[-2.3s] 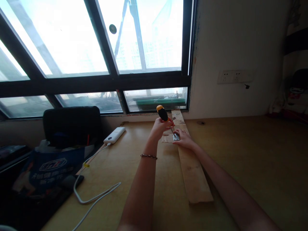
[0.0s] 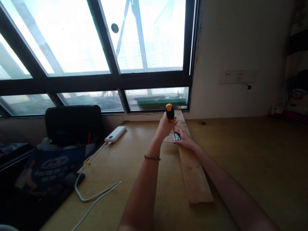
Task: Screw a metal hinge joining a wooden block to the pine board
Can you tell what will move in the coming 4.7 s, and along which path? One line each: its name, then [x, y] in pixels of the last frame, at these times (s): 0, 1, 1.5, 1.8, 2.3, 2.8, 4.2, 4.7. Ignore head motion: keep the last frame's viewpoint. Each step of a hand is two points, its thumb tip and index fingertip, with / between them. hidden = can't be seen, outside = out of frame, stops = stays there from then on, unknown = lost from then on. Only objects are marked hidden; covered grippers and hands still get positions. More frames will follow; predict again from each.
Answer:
black and yellow screwdriver: [171, 119] [169, 119] [170, 120] [172, 120] [170, 121] [169, 120] [164, 118] [169, 119]
left hand: [178, 122]/[173, 116] [175, 121]/[170, 115] [178, 122]/[170, 120] [178, 124]/[174, 118] [178, 124]/[170, 121] [176, 122]/[171, 119] [169, 118]/[167, 112] [176, 121]/[173, 115]
right hand: [174, 143]/[175, 132] [174, 143]/[174, 133] [174, 143]/[175, 133] [174, 143]/[175, 132] [173, 143]/[174, 133] [173, 143]/[174, 133] [176, 142]/[177, 128] [180, 140]/[180, 129]

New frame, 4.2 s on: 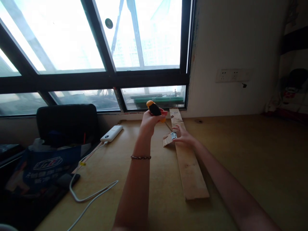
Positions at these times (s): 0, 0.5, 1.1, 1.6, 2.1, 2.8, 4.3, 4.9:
black and yellow screwdriver: [160, 116] [166, 118] [166, 118] [169, 119] [170, 119] hidden [168, 120] [171, 121]
left hand: [165, 116]/[163, 111] [172, 119]/[169, 114] [173, 120]/[170, 115] [176, 121]/[173, 117] [174, 122]/[171, 117] unknown

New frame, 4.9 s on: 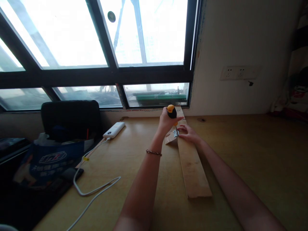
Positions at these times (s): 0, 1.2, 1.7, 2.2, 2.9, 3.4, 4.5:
black and yellow screwdriver: [174, 119] [169, 117] [169, 114] [167, 115] [169, 116] [170, 116] [173, 116]
left hand: [182, 118]/[172, 111] [176, 118]/[170, 112] [176, 115]/[169, 111] [173, 114]/[167, 111] [174, 116]/[169, 112] [176, 116]/[171, 111] [179, 115]/[173, 111]

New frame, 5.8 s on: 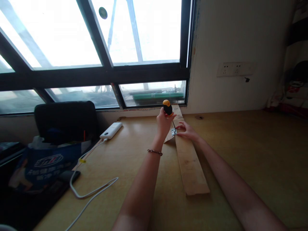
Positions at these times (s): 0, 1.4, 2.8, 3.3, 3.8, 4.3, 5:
black and yellow screwdriver: [170, 114] [169, 114] [169, 115] [171, 115] [170, 131] [166, 160] [169, 153]
left hand: [176, 115]/[170, 111] [174, 114]/[169, 110] [174, 115]/[168, 108] [177, 117]/[173, 108] [168, 134]/[177, 129] [167, 162]/[174, 160] [171, 159]/[169, 157]
right hand: [177, 134]/[178, 123] [177, 134]/[178, 123] [177, 134]/[178, 123] [177, 134]/[178, 123] [177, 134]/[178, 125] [166, 170]/[167, 159] [169, 168]/[169, 156]

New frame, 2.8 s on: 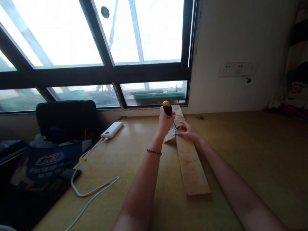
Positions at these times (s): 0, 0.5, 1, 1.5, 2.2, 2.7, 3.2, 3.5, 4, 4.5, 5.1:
black and yellow screwdriver: [170, 115] [172, 115] [172, 131] [167, 160] [170, 154] [202, 136] [219, 146] stops
left hand: [175, 115]/[169, 108] [178, 117]/[174, 108] [169, 133]/[178, 128] [168, 162]/[175, 160] [172, 158]/[170, 157] [171, 163]/[172, 161] [168, 159]/[165, 164] [168, 159]/[164, 165] [168, 159]/[164, 165] [165, 146]/[166, 146] [167, 138]/[160, 136]
right hand: [178, 134]/[179, 123] [178, 134]/[179, 123] [178, 134]/[179, 125] [167, 170]/[168, 159] [170, 168]/[170, 155] [202, 141]/[202, 139] [217, 148]/[219, 147] [217, 149]/[221, 148] [217, 148]/[220, 148] [196, 141]/[193, 136] [186, 139]/[184, 134]

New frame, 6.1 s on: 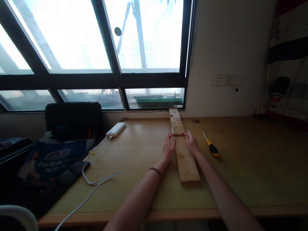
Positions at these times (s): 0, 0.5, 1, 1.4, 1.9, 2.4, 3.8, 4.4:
small wooden block with metal hinge: [179, 132] [179, 132] [177, 127] [167, 127] [165, 134] [166, 135] [177, 130] [179, 131]
left hand: [175, 139]/[173, 133] [173, 141]/[175, 138] [178, 141]/[177, 133] [172, 138]/[170, 132] [166, 138]/[167, 137] [164, 139]/[165, 138] [176, 140]/[173, 134] [175, 140]/[170, 131]
right hand: [186, 133]/[186, 130] [188, 132]/[187, 130] [183, 134]/[182, 126] [188, 131]/[188, 126] [191, 133]/[189, 134] [191, 133]/[190, 135] [178, 131]/[174, 128] [186, 132]/[187, 128]

